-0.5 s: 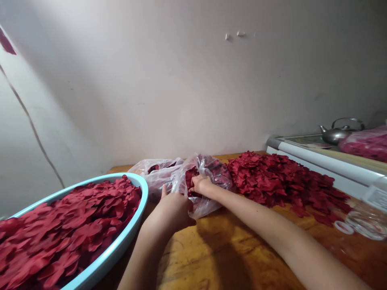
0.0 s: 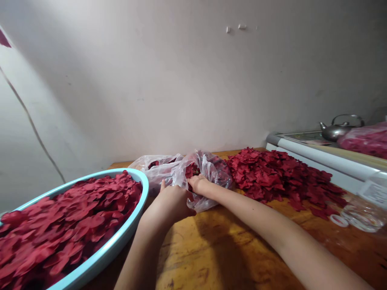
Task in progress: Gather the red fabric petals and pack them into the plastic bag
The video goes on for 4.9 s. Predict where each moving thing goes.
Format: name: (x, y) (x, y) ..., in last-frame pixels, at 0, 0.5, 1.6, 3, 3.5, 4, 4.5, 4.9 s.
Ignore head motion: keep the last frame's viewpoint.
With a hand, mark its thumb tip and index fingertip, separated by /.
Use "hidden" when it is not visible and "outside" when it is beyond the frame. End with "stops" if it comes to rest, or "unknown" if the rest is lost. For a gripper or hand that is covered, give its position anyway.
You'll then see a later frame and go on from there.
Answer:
clear plastic bag of red petals: (202, 180) (200, 180) (201, 182) (208, 186) stops
small stack of red fabric petals: hidden hidden (208, 168) (226, 210) (220, 209) (220, 211) (214, 201) (212, 216)
left hand: (194, 213)/(194, 203) (195, 211)/(194, 204) (195, 201)/(192, 195) (202, 173)/(202, 165) unknown

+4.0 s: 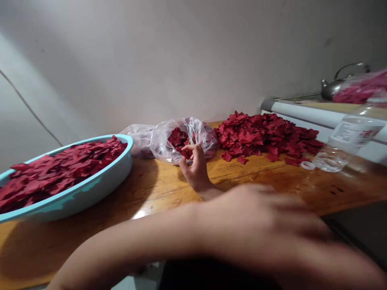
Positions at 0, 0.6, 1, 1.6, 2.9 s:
small stack of red fabric petals: (187, 151) (189, 151) (184, 160) (196, 186) (196, 187)
left hand: (295, 245)/(317, 237) (263, 186)/(259, 168) (183, 163)/(180, 157) (196, 180)/(198, 184) (199, 186)/(200, 193)
right hand: (185, 158)/(182, 151) (184, 155)/(184, 150) (183, 156)/(183, 154) (198, 187)/(199, 182) (204, 187)/(205, 192)

